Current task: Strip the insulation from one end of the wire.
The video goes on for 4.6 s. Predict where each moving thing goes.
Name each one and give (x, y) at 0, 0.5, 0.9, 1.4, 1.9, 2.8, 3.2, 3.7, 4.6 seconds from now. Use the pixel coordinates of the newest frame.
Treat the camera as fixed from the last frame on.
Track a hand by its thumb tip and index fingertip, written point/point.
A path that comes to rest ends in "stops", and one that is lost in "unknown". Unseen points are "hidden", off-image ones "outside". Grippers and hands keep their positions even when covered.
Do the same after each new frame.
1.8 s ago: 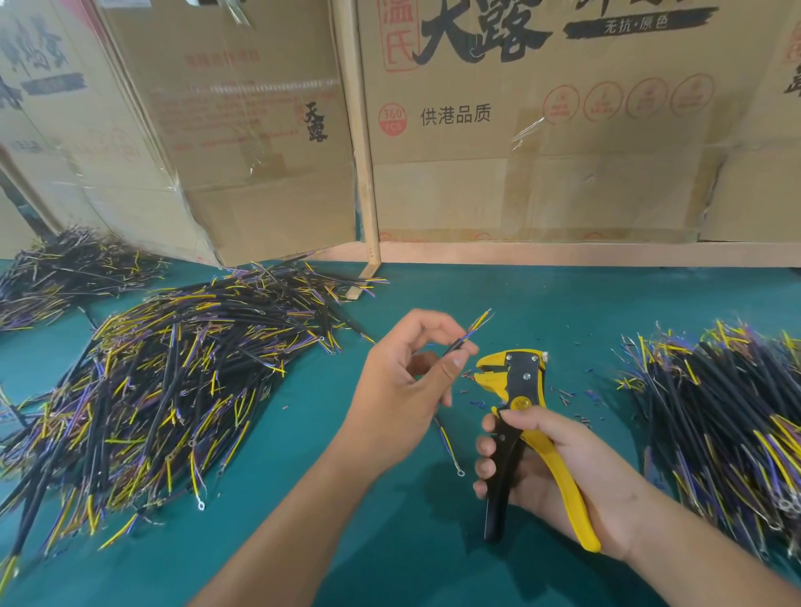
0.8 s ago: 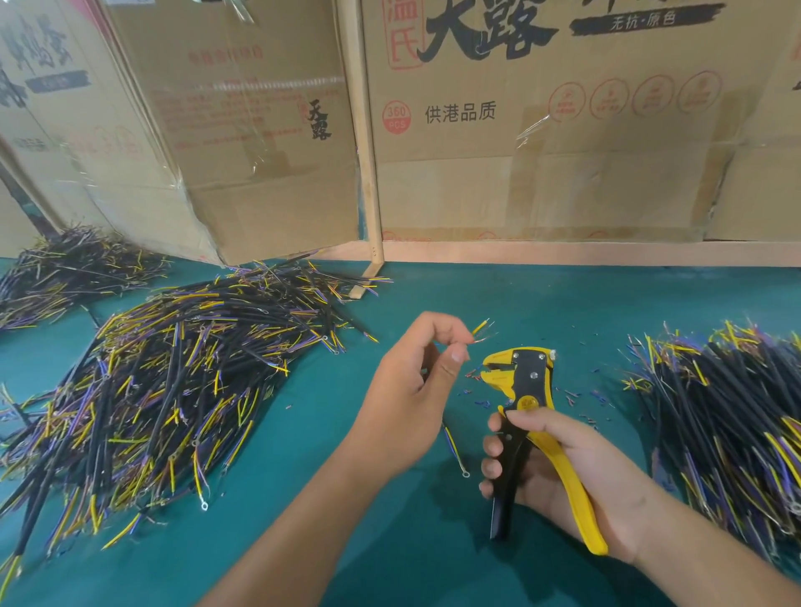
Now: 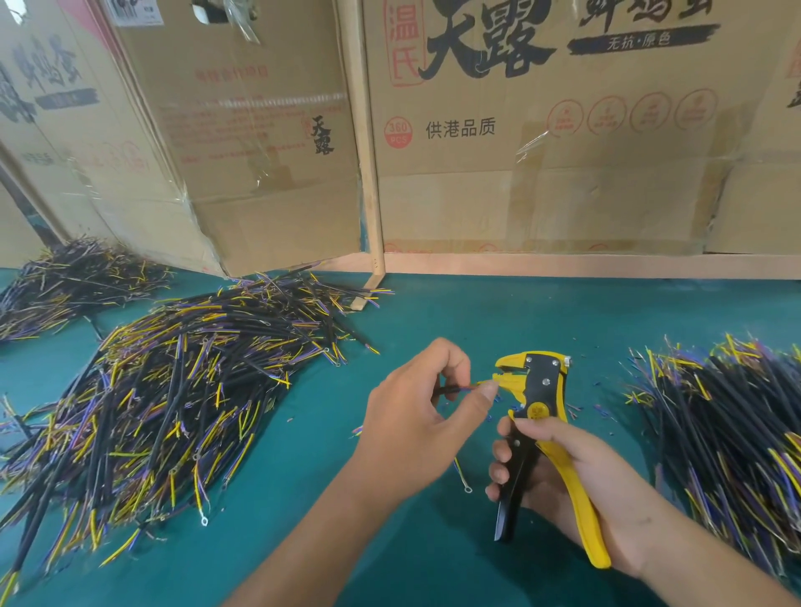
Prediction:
yellow and black wire stripper: (538, 412) (537, 412) (537, 412) (535, 413) (535, 413) (531, 417) (531, 418) (533, 428) (540, 431)
short black cable with yellow and purple wires: (437, 393) (437, 391) (474, 371) (437, 380) (440, 385) (444, 379) stops
left hand: (490, 382)/(459, 390) (479, 374)/(467, 382) (463, 354)/(486, 374) (467, 367)/(477, 362) (482, 377)/(471, 384) (453, 376)/(460, 376) (453, 374)/(467, 373) (451, 373)/(469, 374) (457, 377)/(471, 379)
right hand: (507, 428)/(491, 436) (507, 428)/(491, 436) (505, 426)/(492, 433) (505, 428)/(489, 436) (505, 429)/(490, 438) (498, 442)/(486, 444) (501, 438)/(482, 445) (502, 448)/(481, 454) (500, 445)/(492, 465)

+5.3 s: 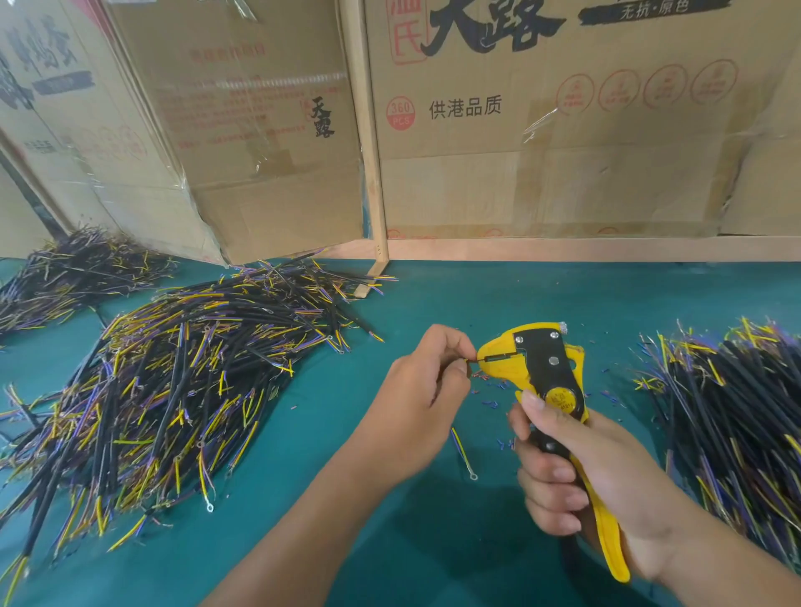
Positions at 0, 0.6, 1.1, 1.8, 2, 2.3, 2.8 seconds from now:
yellow and black wire stripper: (559, 400) (553, 388) (542, 415) hidden hidden hidden hidden
short black cable with yellow and purple wires: (446, 369) (416, 363) (423, 378) hidden hidden hidden hidden
left hand: (463, 360)/(480, 363) (454, 354)/(442, 360) (457, 375)/(452, 370) unknown
right hand: (514, 398)/(516, 437) (519, 406)/(489, 397) (513, 441)/(494, 463) unknown

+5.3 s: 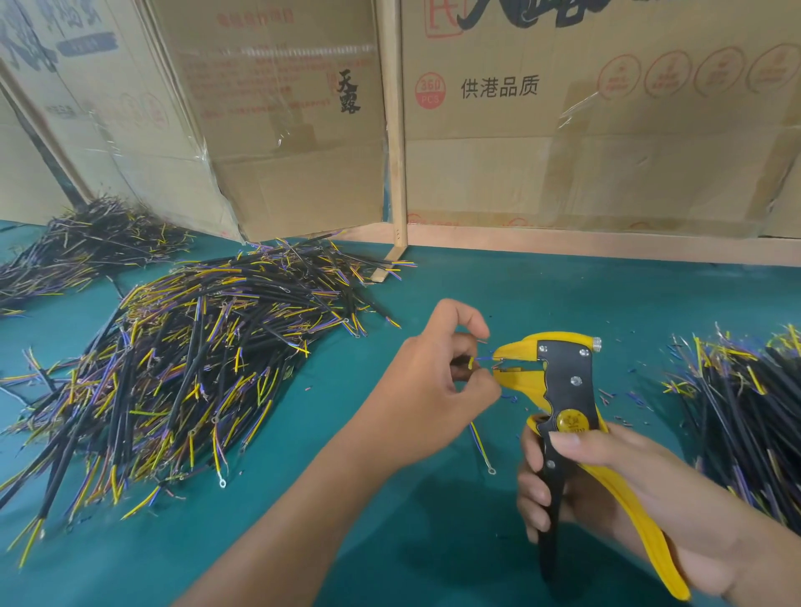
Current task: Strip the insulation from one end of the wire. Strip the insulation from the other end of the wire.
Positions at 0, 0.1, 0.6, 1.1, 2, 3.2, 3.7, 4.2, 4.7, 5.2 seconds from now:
yellow and black wire stripper: hidden hidden hidden (577, 428) (638, 379) (594, 388) (595, 416) (589, 398) (578, 396) (577, 395)
short black cable with yellow and purple wires: hidden hidden hidden (477, 374) (438, 350) (483, 352) (729, 440) hidden hidden hidden

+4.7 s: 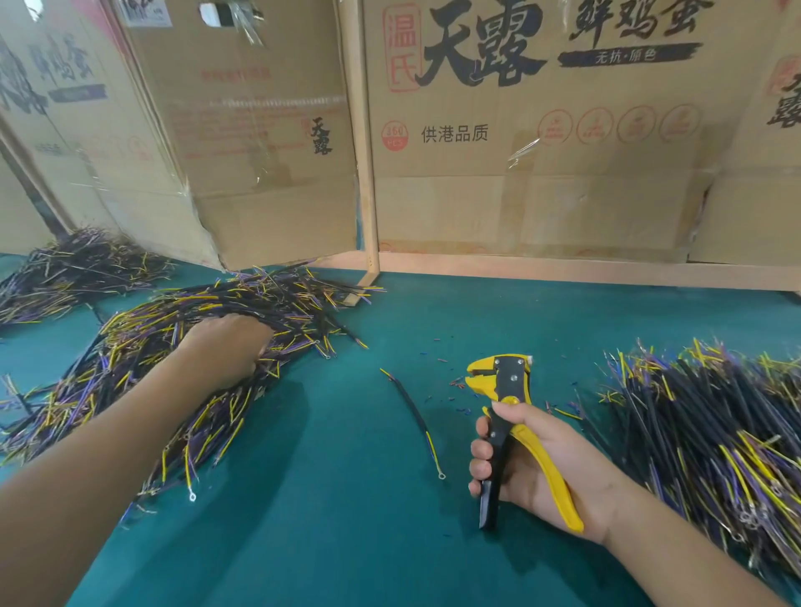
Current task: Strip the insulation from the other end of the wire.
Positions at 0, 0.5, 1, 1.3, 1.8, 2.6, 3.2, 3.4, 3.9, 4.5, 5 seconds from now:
yellow and black wire stripper: (509, 404) (510, 404) (508, 403) (505, 403) (504, 403) (529, 392) (533, 396) (542, 391) (547, 390) (532, 394) (533, 393)
short black cable with yellow and purple wires: hidden (302, 328) (370, 348) (361, 364) (381, 380) (431, 401) (448, 410) (446, 411) (443, 411) (444, 416) (429, 418)
left hand: (246, 356)/(257, 349) (328, 310)/(311, 309) (380, 339)/(360, 349) (374, 332)/(349, 351) (392, 335)/(381, 333) (457, 395)/(455, 399) (469, 410)/(466, 410) (470, 409)/(465, 414) (465, 406)/(461, 418) (468, 410)/(463, 423) (460, 400)/(475, 413)
right hand: (478, 411)/(475, 434) (482, 411)/(478, 436) (480, 412)/(474, 437) (480, 414)/(473, 437) (479, 412)/(473, 437) (499, 389)/(476, 403) (488, 399)/(486, 411) (495, 395)/(499, 409) (501, 390)/(502, 402) (490, 401)/(489, 412) (494, 400)/(495, 420)

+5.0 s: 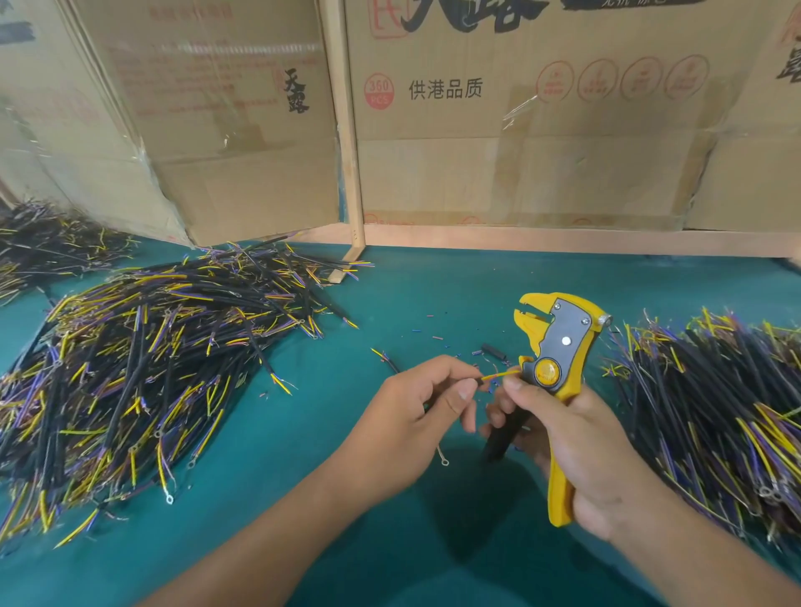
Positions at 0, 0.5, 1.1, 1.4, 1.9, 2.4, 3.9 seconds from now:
yellow and black wire stripper: (546, 372) (543, 371) (542, 376) (541, 375) (540, 376) (527, 387) (504, 408)
short black cable with yellow and purple wires: (432, 403) (429, 403) (436, 414) (433, 409) (438, 410) (388, 390) (418, 364)
left hand: (467, 382)/(482, 396) (468, 388)/(468, 385) (469, 393)/(505, 353) (469, 390)/(511, 376) (487, 398)/(486, 406) (382, 325)/(398, 326) (434, 362)/(431, 287)
right hand: (501, 380)/(505, 402) (507, 375)/(490, 393) (497, 392)/(495, 404) (492, 391)/(489, 404) (491, 392)/(487, 399) (479, 406)/(480, 414) (467, 442)/(458, 448)

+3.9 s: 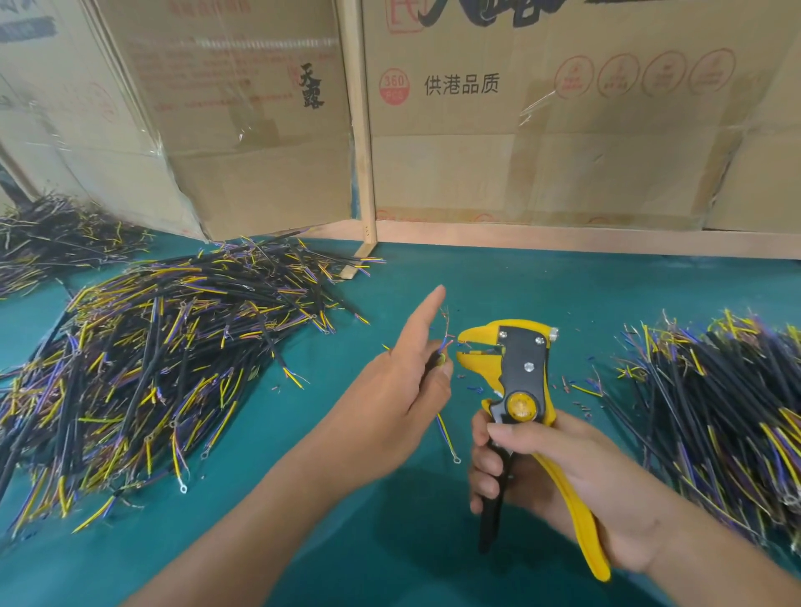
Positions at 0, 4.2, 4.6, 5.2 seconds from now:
yellow and black wire stripper: (521, 407) hidden (533, 438) (533, 421)
short black cable with yellow and purple wires: (432, 360) (442, 396) (438, 399) (431, 400)
left hand: (448, 359)/(446, 283) (457, 417)/(486, 398) (461, 427)/(488, 409) (449, 428)/(476, 399)

